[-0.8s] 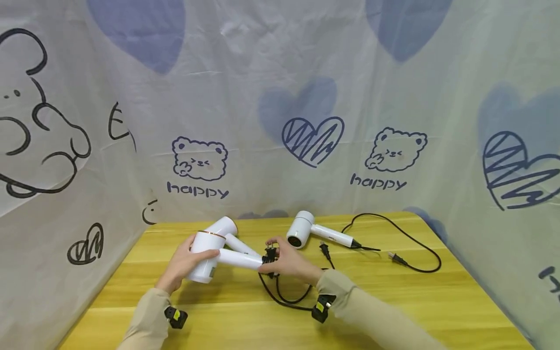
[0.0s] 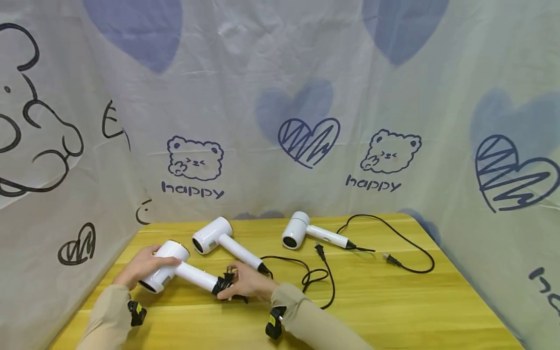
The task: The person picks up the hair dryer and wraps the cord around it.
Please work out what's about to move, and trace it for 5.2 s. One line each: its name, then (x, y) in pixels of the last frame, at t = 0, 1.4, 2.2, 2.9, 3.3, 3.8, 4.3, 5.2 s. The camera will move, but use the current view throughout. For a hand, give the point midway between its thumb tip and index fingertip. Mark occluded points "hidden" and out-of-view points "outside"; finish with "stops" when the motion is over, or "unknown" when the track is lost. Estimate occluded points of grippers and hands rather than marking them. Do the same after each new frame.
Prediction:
white hair dryer with black cord: (182, 270) (175, 271) (163, 269) stops
white hair dryer with black cord: (226, 241) (226, 241) (226, 241) (234, 246) (238, 256) (240, 252) (240, 221) (252, 231)
left hand: (179, 253) (169, 250) (203, 240) (217, 243) (223, 245) (226, 244) (222, 221) (238, 228)
right hand: (224, 276) (208, 278) (234, 264) (280, 248) (291, 256) (301, 265) (300, 258) (306, 228)

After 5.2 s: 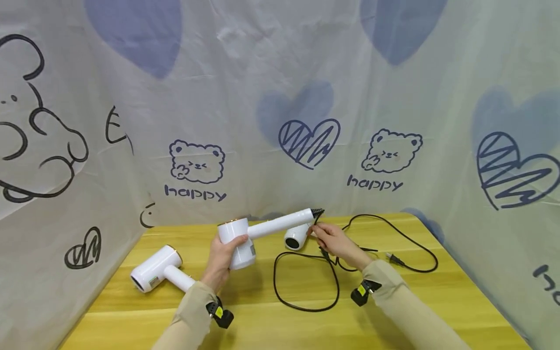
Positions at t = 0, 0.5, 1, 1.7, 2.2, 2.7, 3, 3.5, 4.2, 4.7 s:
white hair dryer with black cord: (255, 232) (243, 223) (258, 236) (249, 236) (244, 229) (253, 241) (255, 245) (252, 241) (252, 230) (250, 231)
left hand: (241, 229) (229, 224) (241, 231) (237, 233) (231, 228) (237, 232) (240, 234) (239, 232) (239, 228) (238, 227)
right hand: (308, 229) (308, 236) (303, 239) (305, 230) (304, 238) (307, 222) (306, 217) (310, 210) (303, 234) (305, 240)

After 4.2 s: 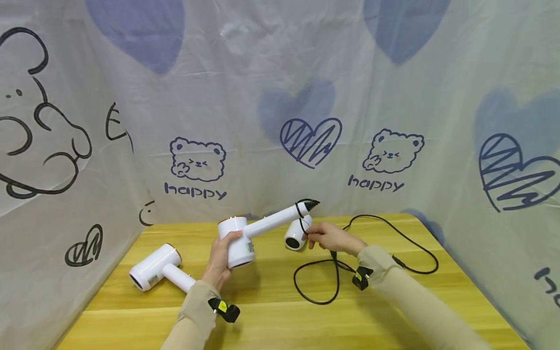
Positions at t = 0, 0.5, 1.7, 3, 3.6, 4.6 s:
white hair dryer with black cord: (252, 230) (251, 231) (263, 237) (256, 232) (252, 229) (256, 227)
right hand: (303, 234) (305, 240) (310, 213) (308, 224) stops

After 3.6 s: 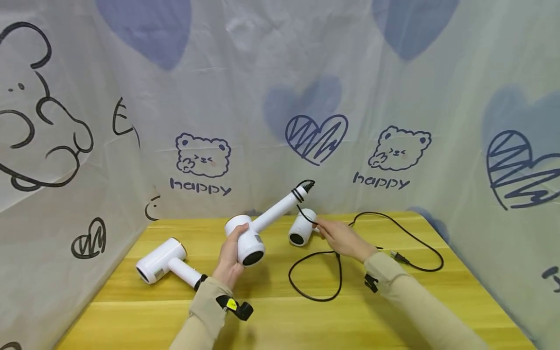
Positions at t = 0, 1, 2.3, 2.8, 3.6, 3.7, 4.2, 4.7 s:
white hair dryer with black cord: (257, 226) (261, 223) (265, 238) (259, 233) (256, 220) (257, 220) (253, 220) (260, 220)
right hand: (313, 226) (314, 222) (318, 206) (319, 217) (314, 222) (314, 223) (310, 228) (311, 219)

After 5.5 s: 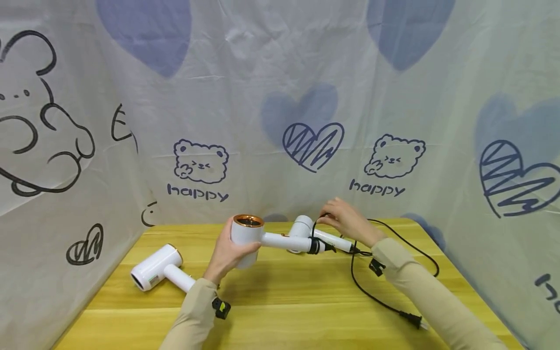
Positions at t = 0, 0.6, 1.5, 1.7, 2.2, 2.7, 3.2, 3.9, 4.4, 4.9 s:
white hair dryer with black cord: (269, 240) (258, 227) (247, 217) (247, 216) (255, 217) (265, 225) (269, 241) (247, 226) (247, 221) (242, 220)
left hand: (253, 229) (245, 223) (233, 219) (233, 219) (239, 219) (249, 223) (250, 229) (236, 225) (234, 220) (231, 220)
right hand: (314, 219) (315, 214) (305, 213) (304, 215) (302, 214) (309, 215) (306, 223) (314, 224) (311, 237) (310, 237)

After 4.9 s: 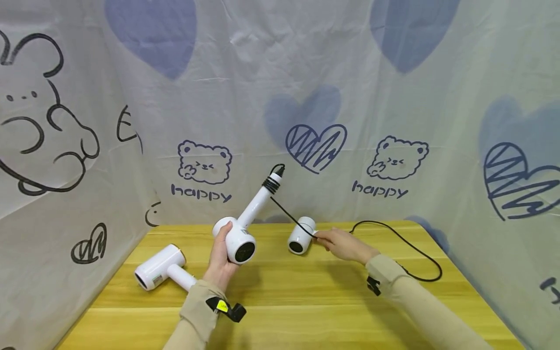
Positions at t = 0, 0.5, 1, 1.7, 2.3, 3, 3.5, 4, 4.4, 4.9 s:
white hair dryer with black cord: (245, 221) (243, 222) (249, 223) (266, 241) (266, 249) (260, 240) (254, 225) (255, 224) (251, 223) (260, 229)
left hand: (233, 221) (230, 224) (233, 224) (249, 230) (252, 237) (246, 233) (240, 225) (243, 224) (236, 223) (243, 225)
right hand: (312, 238) (311, 233) (311, 223) (317, 212) (311, 219) (314, 240) (312, 237) (306, 247) (311, 238) (311, 227)

